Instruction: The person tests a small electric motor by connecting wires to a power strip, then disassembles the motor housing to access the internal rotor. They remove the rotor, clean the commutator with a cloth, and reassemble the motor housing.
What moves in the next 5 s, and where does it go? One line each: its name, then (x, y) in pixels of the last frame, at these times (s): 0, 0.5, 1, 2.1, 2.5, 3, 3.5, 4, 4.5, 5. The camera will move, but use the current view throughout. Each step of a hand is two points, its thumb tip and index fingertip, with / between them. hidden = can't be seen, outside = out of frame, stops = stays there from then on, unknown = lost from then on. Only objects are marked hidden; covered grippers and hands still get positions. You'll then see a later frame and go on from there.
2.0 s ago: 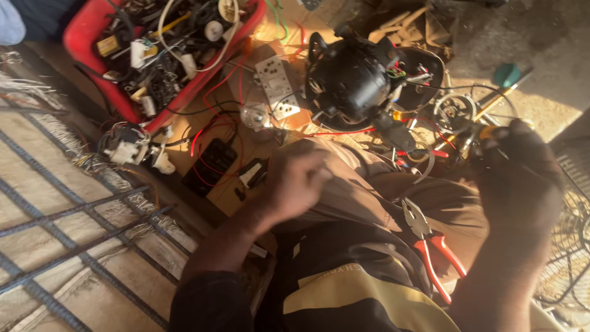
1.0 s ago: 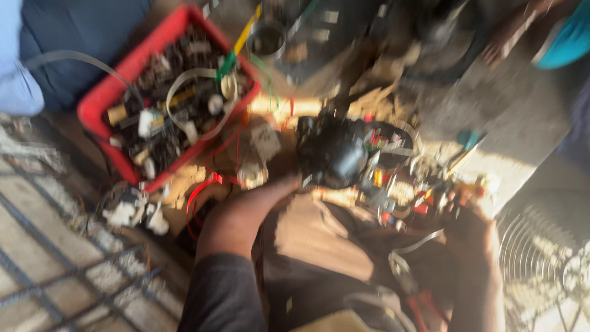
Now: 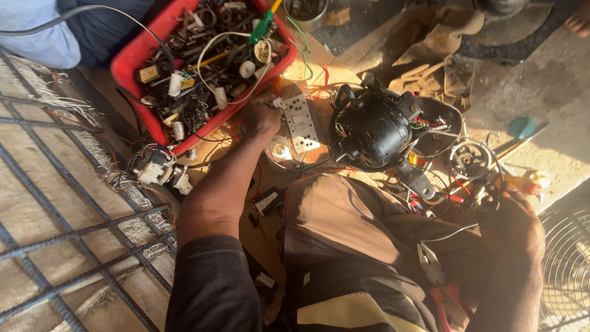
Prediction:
white plug with black cord: (278, 103) (284, 102) (296, 97) (300, 136) (305, 137) (311, 141) (316, 148) stops
left hand: (289, 103)/(279, 89) (291, 102)/(287, 90) (297, 98)/(298, 93) (295, 141)/(297, 127) (298, 141)/(293, 129) (303, 140)/(293, 130) (319, 139)/(318, 154) (337, 158)/(341, 161) (343, 161)/(343, 159) (346, 163)/(344, 158)
right hand: (481, 198)/(486, 189) (475, 199)/(488, 181) (503, 190)/(497, 176) (501, 195)/(500, 182) (501, 194)/(501, 181) (504, 194)/(502, 181) (506, 197)/(505, 183) stops

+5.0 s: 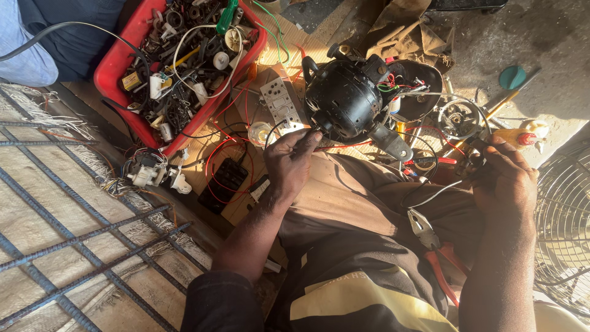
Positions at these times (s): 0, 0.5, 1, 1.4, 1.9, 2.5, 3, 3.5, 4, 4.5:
left hand: (317, 136)/(317, 131) (314, 131)/(319, 135) (317, 135)/(316, 129) (303, 130)/(312, 138) (317, 134)/(321, 135) (316, 131)/(319, 138) (312, 127)/(319, 140) (317, 130)/(320, 133) (307, 127)/(315, 135) (323, 140)/(311, 130)

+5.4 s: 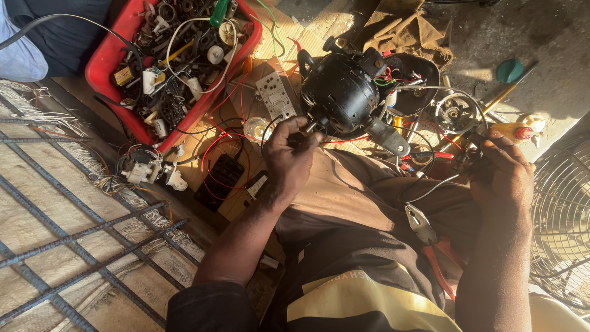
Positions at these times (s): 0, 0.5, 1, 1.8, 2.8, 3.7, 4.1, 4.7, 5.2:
white plug with black cord: (283, 117) (283, 117) (283, 117) (287, 98) (289, 108) (292, 114) stops
left hand: (317, 134)/(309, 124) (308, 125)/(312, 133) (317, 134)/(312, 124) (307, 88)/(283, 82) (287, 99)/(279, 89) (313, 128)/(313, 119) (307, 121)/(314, 130) (312, 127)/(317, 132) (316, 133)/(309, 123)
right hand: (491, 143)/(489, 132) (491, 144)/(489, 130) (490, 144)/(489, 131) (488, 144)/(486, 132) (477, 138)/(481, 124) (491, 141)/(489, 126) stops

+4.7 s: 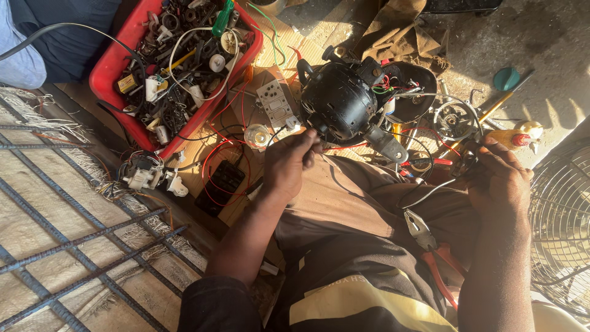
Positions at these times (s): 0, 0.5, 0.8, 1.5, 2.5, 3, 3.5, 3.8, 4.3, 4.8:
left hand: (311, 134)/(316, 140) (316, 141)/(309, 130) (315, 139)/(313, 135) (304, 132)/(309, 140) (316, 138)/(311, 133) (301, 127)/(311, 137) (316, 139)/(312, 133) (321, 143)/(312, 130) (316, 136)/(313, 136) (304, 131)/(312, 142)

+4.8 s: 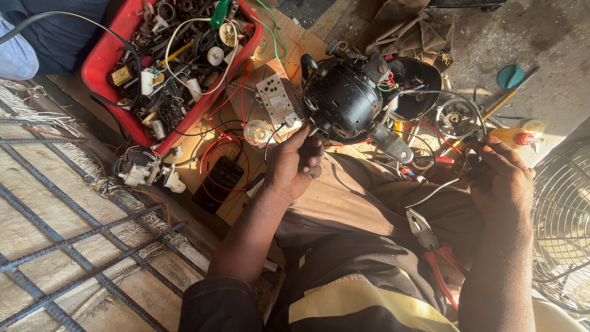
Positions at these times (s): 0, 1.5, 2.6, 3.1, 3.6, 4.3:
black electric motor housing: (342, 99) (343, 97) (342, 94) (346, 94) (340, 92) (344, 86)
yellow-handled screwdriver: (399, 128) (399, 128) (408, 129) (428, 123) (529, 87) (351, 90)
left hand: (304, 128)/(312, 139) (317, 133)/(313, 132) (312, 130)/(313, 137) (310, 124)/(316, 136) (334, 140)/(294, 102) (370, 119)/(329, 64)
right hand: (489, 149)/(487, 135) (394, 128)/(394, 121) (390, 131)/(402, 130) (407, 148)/(411, 128) (521, 92)/(556, 59) (356, 102)/(370, 64)

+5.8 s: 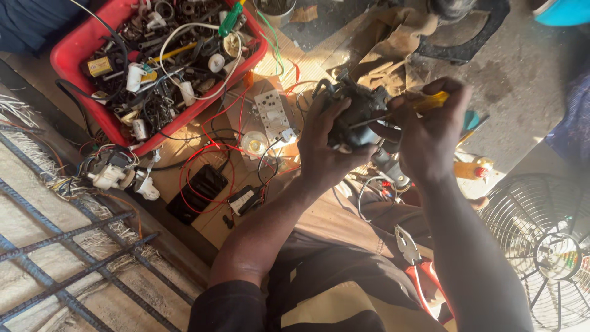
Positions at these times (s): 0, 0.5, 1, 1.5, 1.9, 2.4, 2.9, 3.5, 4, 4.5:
black electric motor housing: (358, 118) (356, 117) (352, 118) (349, 119) (350, 114) (353, 112) (355, 110) (388, 118) (392, 128) (394, 144)
round slotted motor end cover: hidden hidden (335, 139) (328, 140) (316, 154) (298, 170) (302, 171) (295, 144) (318, 117) (324, 119)
yellow-handled screwdriver: (410, 107) (407, 118) (404, 110) (397, 95) (389, 94) (390, 95) (405, 81) (431, 96) hidden hidden
left hand: (373, 150)/(344, 101) (371, 151)/(342, 96) (363, 154)/(326, 102) (358, 160)/(319, 107) (346, 176)/(303, 119) (292, 188)/(286, 150) (298, 178)/(295, 156) (291, 147)/(277, 126) (316, 115)/(298, 94) (327, 122)/(304, 99)
right hand: (401, 108)/(428, 92) (396, 117)/(426, 107) (395, 105)/(422, 91) (361, 113)/(369, 93) (355, 112)/(370, 88) (338, 145)/(373, 87) (362, 121)/(385, 78) (421, 106)/(411, 96) (426, 124)/(406, 114) (428, 141)/(410, 129)

